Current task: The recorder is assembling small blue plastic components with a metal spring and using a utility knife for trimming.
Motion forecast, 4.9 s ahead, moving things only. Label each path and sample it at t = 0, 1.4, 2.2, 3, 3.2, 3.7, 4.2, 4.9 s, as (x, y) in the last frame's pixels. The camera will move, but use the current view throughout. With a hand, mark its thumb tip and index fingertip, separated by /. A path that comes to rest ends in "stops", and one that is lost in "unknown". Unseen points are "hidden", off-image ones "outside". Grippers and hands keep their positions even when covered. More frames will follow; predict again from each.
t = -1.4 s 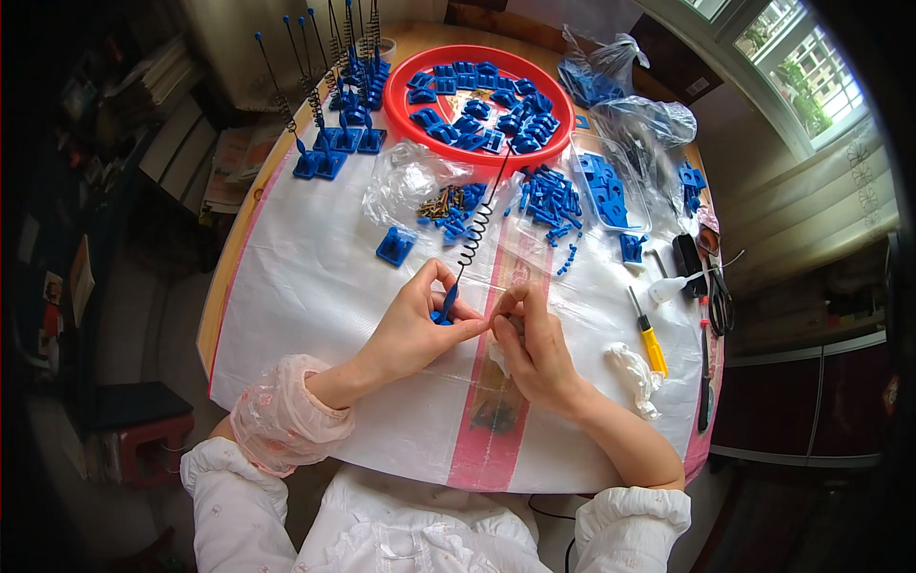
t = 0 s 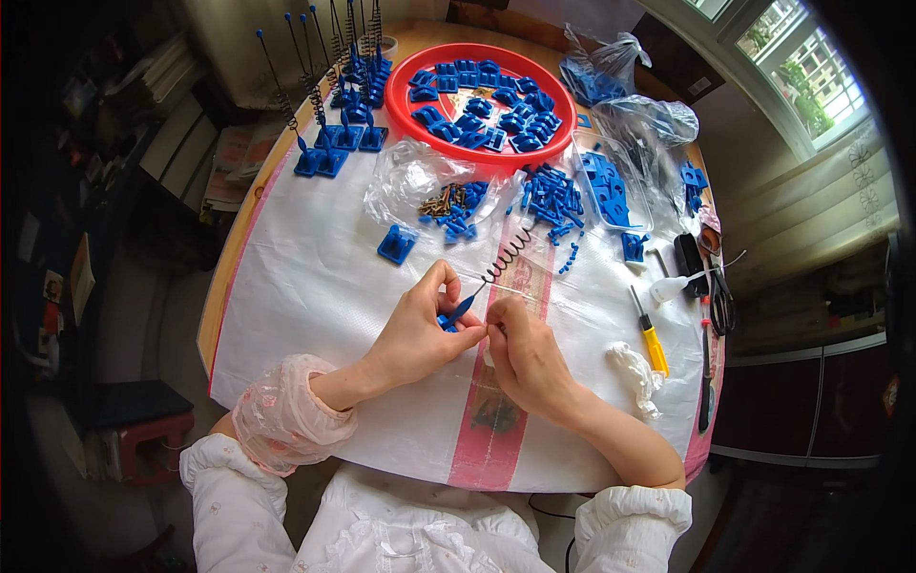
blue plastic base with black spring antenna: (458, 311) (465, 309) (474, 332) (480, 302) (477, 306) (491, 310) (492, 305) (485, 317)
crumpled white tissue: (490, 355) (510, 328) (527, 341) (521, 336) (517, 338) (525, 338) stops
left hand: (483, 329)/(452, 301) (469, 285)/(488, 292) (485, 307)/(505, 315) (466, 284)/(491, 307) (466, 287)/(493, 313) (474, 290)/(496, 296) (467, 280)/(501, 302) (476, 296)/(500, 305)
right hand: (497, 331)/(496, 317) (508, 293)/(505, 284) (509, 292)/(502, 296) (513, 283)/(499, 278) (497, 297)/(489, 286) (505, 299)/(501, 291) (506, 297)/(501, 288) (498, 304)/(493, 293)

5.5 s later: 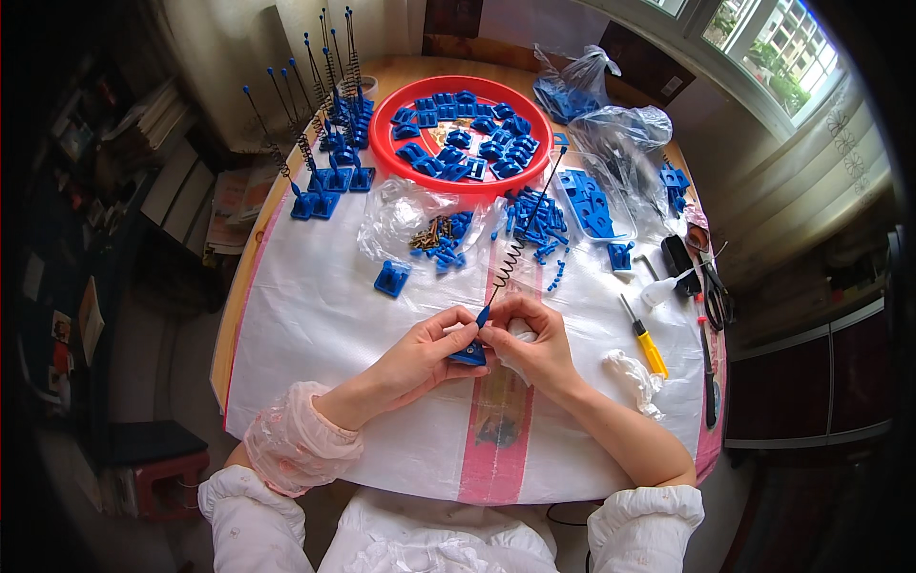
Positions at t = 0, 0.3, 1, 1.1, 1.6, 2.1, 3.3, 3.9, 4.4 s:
blue plastic base with black spring antenna: (474, 341) (470, 341) (477, 346) (477, 346) (478, 346) (478, 346) (484, 330) (311, 222) (346, 213)
left hand: (470, 324)/(480, 330) (468, 319)/(485, 325) (473, 328)/(491, 334) (474, 329)/(491, 333) (474, 331)/(490, 336) (475, 334)/(493, 331) (478, 335)/(487, 324) (311, 229)/(312, 220) (343, 213)/(337, 205)
right hand: (486, 330)/(485, 316) (490, 328)/(483, 320) (487, 328)/(483, 330) (488, 328)/(484, 330) (488, 328)/(484, 329) (488, 327)/(486, 331) (516, 298)/(504, 303) (506, 304)/(495, 309) (506, 307)/(494, 312)

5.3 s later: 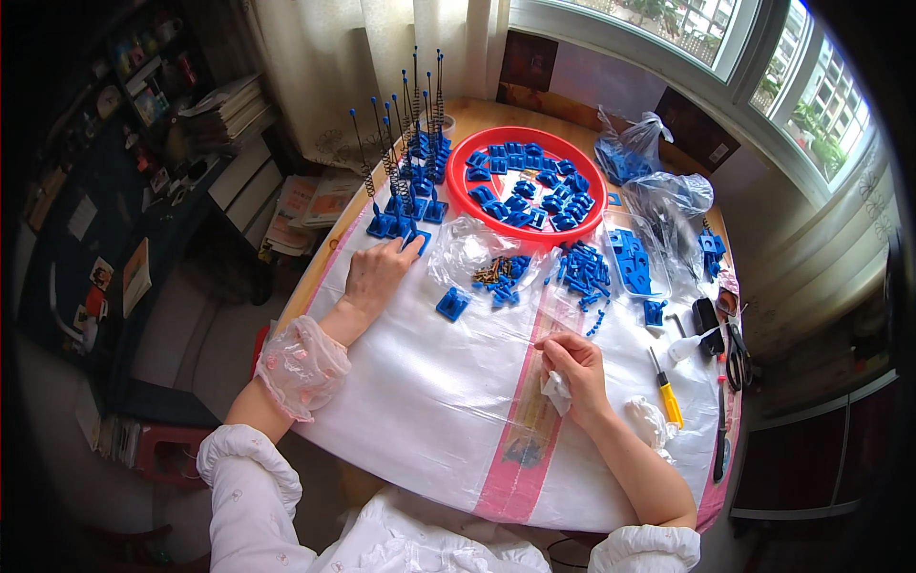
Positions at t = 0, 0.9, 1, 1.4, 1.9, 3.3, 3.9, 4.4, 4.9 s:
left hand: (408, 256)/(418, 237) (408, 239)/(422, 225) (408, 243)/(417, 230) (370, 240)/(358, 221) (377, 234)/(372, 213) (552, 361)/(560, 338) (534, 353)/(544, 335) (534, 351)/(536, 339) (526, 349)/(533, 338)

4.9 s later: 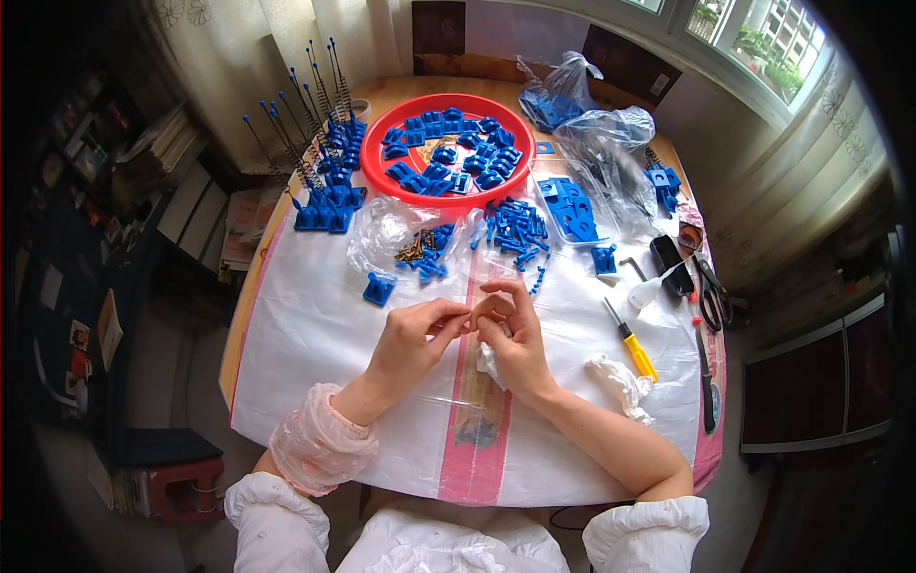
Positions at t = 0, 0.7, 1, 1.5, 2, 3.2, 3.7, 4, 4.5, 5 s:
crumpled white tissue: (490, 361) (477, 363) (475, 366) (489, 364) (485, 363) (490, 351) (489, 366) (489, 368) (490, 373) (510, 361)
right hand: (480, 321)/(483, 290) (477, 330)/(476, 303) (476, 332)/(474, 303) (481, 327)/(487, 298) (482, 328)/(483, 299) (494, 329)/(502, 298) (493, 330)/(501, 298) (495, 333)/(500, 301) (496, 332)/(502, 304) (503, 311)/(508, 285)

